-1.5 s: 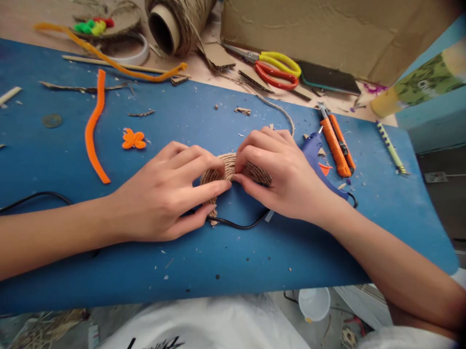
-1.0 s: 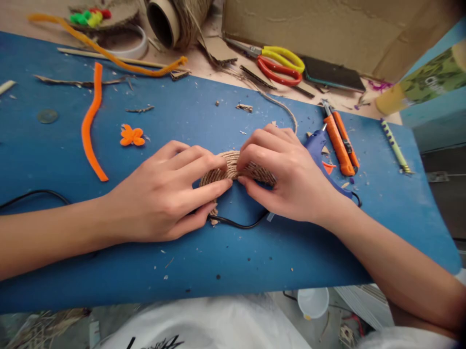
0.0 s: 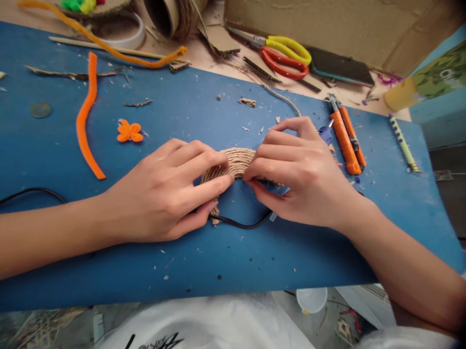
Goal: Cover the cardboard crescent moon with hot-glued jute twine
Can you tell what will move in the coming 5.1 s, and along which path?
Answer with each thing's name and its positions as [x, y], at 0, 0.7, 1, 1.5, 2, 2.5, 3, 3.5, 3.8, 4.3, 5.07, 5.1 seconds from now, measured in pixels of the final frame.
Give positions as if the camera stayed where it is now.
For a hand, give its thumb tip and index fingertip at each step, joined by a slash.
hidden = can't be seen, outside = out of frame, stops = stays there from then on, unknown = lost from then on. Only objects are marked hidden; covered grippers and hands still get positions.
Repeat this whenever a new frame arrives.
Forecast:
right hand: [254, 171]/[250, 185] [253, 168]/[252, 182] [250, 167]/[251, 182] [252, 169]/[252, 184] [252, 166]/[250, 176] [251, 165]/[248, 173] [254, 161]/[257, 172] [263, 154]/[258, 156] [262, 159]/[244, 162] [252, 160]/[244, 166] [251, 162]/[251, 167] [249, 162]/[251, 168]

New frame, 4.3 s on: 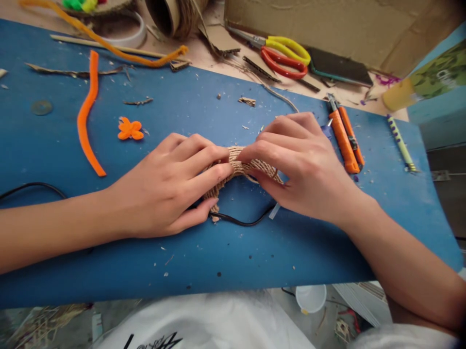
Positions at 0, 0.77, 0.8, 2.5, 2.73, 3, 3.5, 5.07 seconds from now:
twine-covered cardboard crescent moon: [236, 161] [237, 161] [237, 161] [235, 164] [240, 166] [243, 164] [246, 134] hidden
black power cord: [246, 224] [246, 224] [246, 224] [246, 224] [246, 224] [180, 211] [197, 238] [187, 275]
left hand: [211, 192]/[235, 173] [210, 191]/[233, 175] [210, 191]/[233, 175] [199, 168]/[237, 161] [209, 211]/[251, 171] [224, 210]/[246, 165] [245, 135]/[231, 127] unknown

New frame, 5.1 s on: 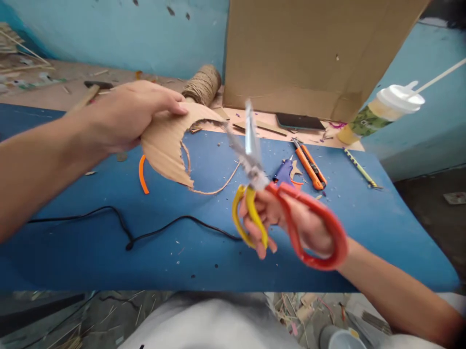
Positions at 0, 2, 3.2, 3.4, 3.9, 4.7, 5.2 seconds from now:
twine-covered cardboard crescent moon: hidden [192, 186] [192, 171] [187, 168] [182, 166] [182, 174] [181, 175]
red and yellow handled scissors: [268, 192] hidden [256, 209] [255, 210] [254, 213] [256, 217] [259, 216]

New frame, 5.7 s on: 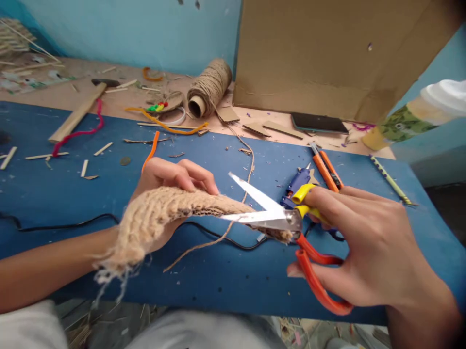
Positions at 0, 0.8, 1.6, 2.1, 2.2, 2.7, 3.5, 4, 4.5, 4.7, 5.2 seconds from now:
twine-covered cardboard crescent moon: [178, 205] [247, 209] [236, 207] [234, 204] [236, 202] [244, 193] stops
red and yellow handled scissors: [296, 223] [263, 129] stops
blue hot glue gun: [300, 181] [300, 181] [321, 181] [333, 211] [328, 206] [314, 216] [309, 237] [306, 235] [309, 234] stops
jute twine strand: [250, 173] [250, 173] [197, 211] [200, 162] [204, 162] [217, 167] stops
left hand: [203, 214]/[195, 198] [226, 219]/[240, 207] [190, 209]/[175, 223] [217, 214]/[194, 196] [223, 220]/[206, 201] [221, 234]/[203, 238] [213, 208]/[218, 221] [212, 209]/[215, 221] [211, 210]/[214, 222] stops
right hand: [285, 238]/[295, 212] [291, 146]/[293, 143] [316, 203]/[324, 186] [309, 213]/[315, 217] [303, 211]/[312, 221] [291, 219]/[297, 232] [287, 239]/[297, 236] [283, 235]/[298, 237] stops

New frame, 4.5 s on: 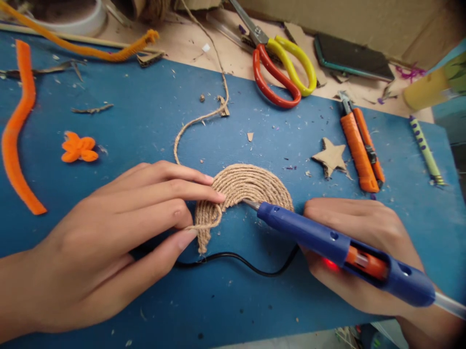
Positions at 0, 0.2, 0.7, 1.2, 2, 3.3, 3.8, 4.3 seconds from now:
twine-covered cardboard crescent moon: [243, 182] [243, 182] [243, 181] [243, 181] [243, 182] [242, 181] [239, 177] [231, 174]
blue hot glue gun: [342, 251] [342, 250] [344, 253] [343, 253] [348, 255] [407, 244] hidden [454, 140]
jute twine strand: [180, 133] [180, 133] [180, 132] [180, 133] [181, 133] [180, 135] [175, 139] [169, 140]
left hand: [178, 221]/[184, 243] [178, 219]/[184, 243] [178, 220]/[179, 245] [177, 219]/[180, 246] [177, 218]/[180, 242] [182, 219]/[177, 246] [183, 215]/[177, 242] [185, 224]/[174, 254]
right hand: [297, 245]/[328, 259] [301, 245]/[328, 259] [299, 248]/[331, 259] [299, 249]/[327, 258] [303, 246]/[337, 261] [333, 270]/[348, 230] unknown

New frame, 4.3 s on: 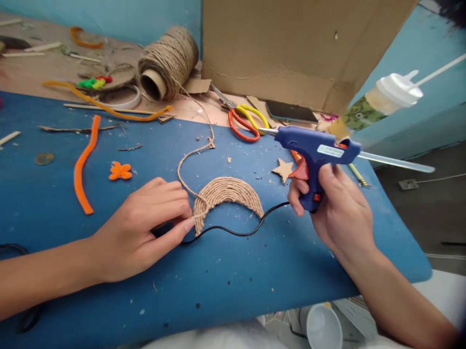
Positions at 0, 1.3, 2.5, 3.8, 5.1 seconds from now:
blue hot glue gun: [317, 155] [66, 109] [13, 129] [13, 129] hidden
jute twine strand: [182, 161] [200, 143] [238, 161] [259, 159] [250, 153]
left hand: [187, 213]/[180, 233] [156, 261]/[140, 259] [156, 198]/[144, 193] [213, 200]/[216, 202] [208, 214]/[221, 209]
right hand: [314, 163]/[304, 175] [95, 128]/[60, 115] [260, 151]/[262, 148] [248, 198]/[246, 204] [235, 196]/[241, 209]

